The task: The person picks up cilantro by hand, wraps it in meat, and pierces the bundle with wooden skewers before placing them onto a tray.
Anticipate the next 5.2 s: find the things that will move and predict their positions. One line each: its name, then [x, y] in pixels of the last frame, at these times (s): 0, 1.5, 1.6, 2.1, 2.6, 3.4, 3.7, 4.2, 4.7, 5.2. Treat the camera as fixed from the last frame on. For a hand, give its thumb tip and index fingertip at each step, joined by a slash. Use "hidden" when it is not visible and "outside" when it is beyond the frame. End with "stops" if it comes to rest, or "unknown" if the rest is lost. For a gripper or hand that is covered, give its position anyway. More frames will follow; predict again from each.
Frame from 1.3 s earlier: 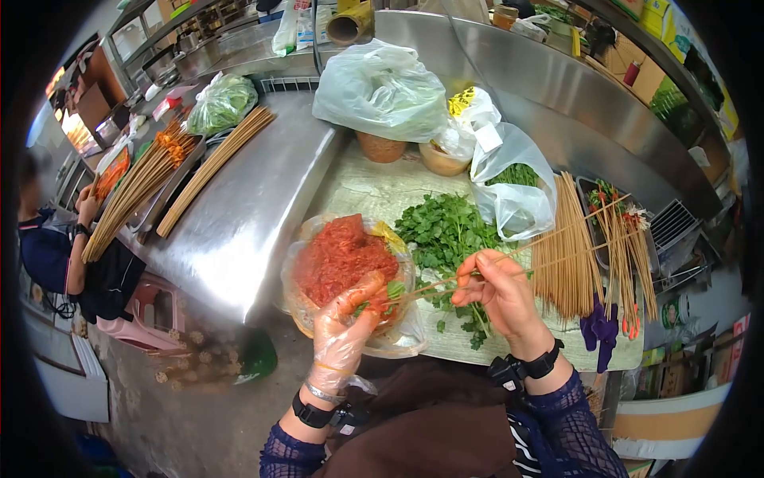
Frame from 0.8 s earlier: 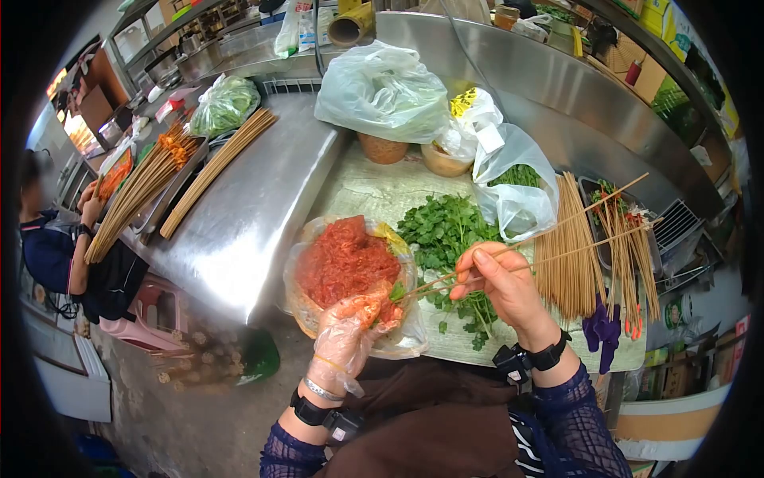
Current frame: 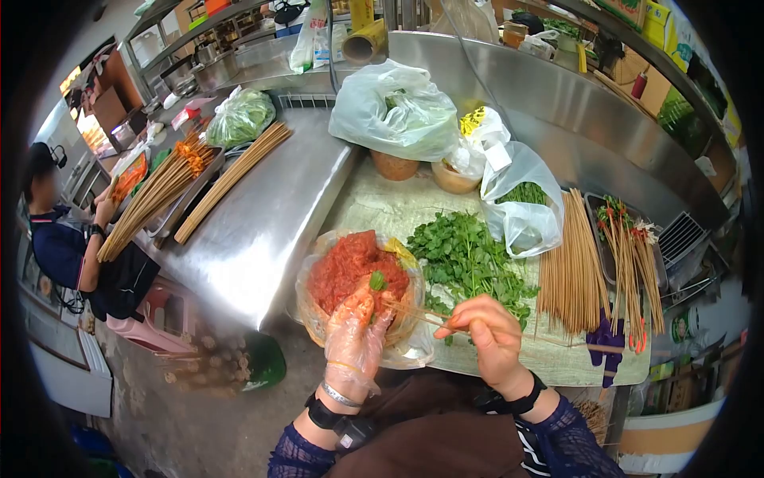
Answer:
pair of wooden skewers with meat-wrapped cilantro: [456, 325] [607, 266] [639, 252] [624, 260] stops
cilantro sprig: hidden hidden hidden hidden hidden [520, 238] [501, 275] [456, 305] [441, 314] [439, 312]
left hand: [360, 304]/[364, 286] [358, 294]/[343, 268] [364, 297]/[355, 273] [353, 288]/[343, 269] [350, 295]/[345, 282] [353, 300]/[351, 285] [378, 304]/[377, 282] [444, 310]/[446, 300] [427, 309]/[423, 307] [429, 315]/[424, 301]
right hand: [475, 323]/[455, 324] [625, 280]/[617, 262] [648, 263]/[643, 247] [630, 245]/[622, 239] [484, 259]/[486, 254] [540, 227]/[530, 223] [519, 256]/[518, 253] [469, 296]/[474, 297] [460, 320]/[457, 297] [454, 322]/[449, 307]

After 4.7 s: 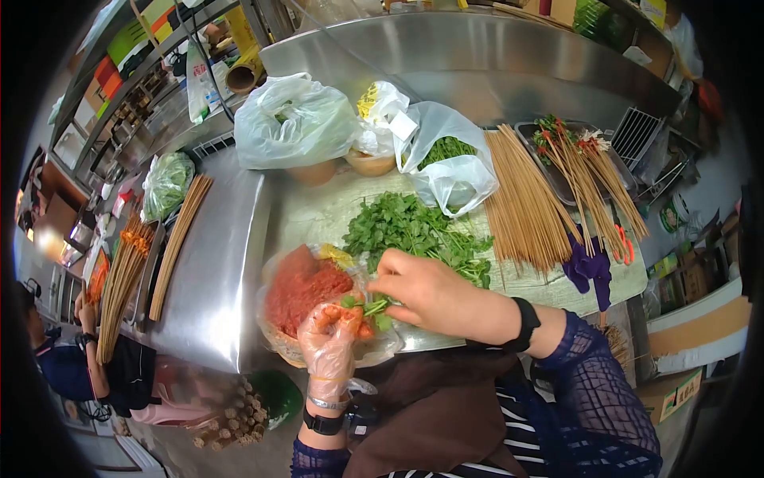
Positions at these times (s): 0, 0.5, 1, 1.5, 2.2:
cilantro sprig: [370, 308] [367, 307] [409, 319] [418, 324] [417, 323]
left hand: [356, 308]/[352, 307] [361, 313]/[353, 301] [291, 340]/[287, 329] [294, 322]/[287, 314] [269, 314]/[266, 302]
right hand: [391, 308]/[376, 289] [382, 313]/[372, 301] [421, 319]/[420, 313] [432, 327]/[431, 321] [431, 327]/[429, 321]

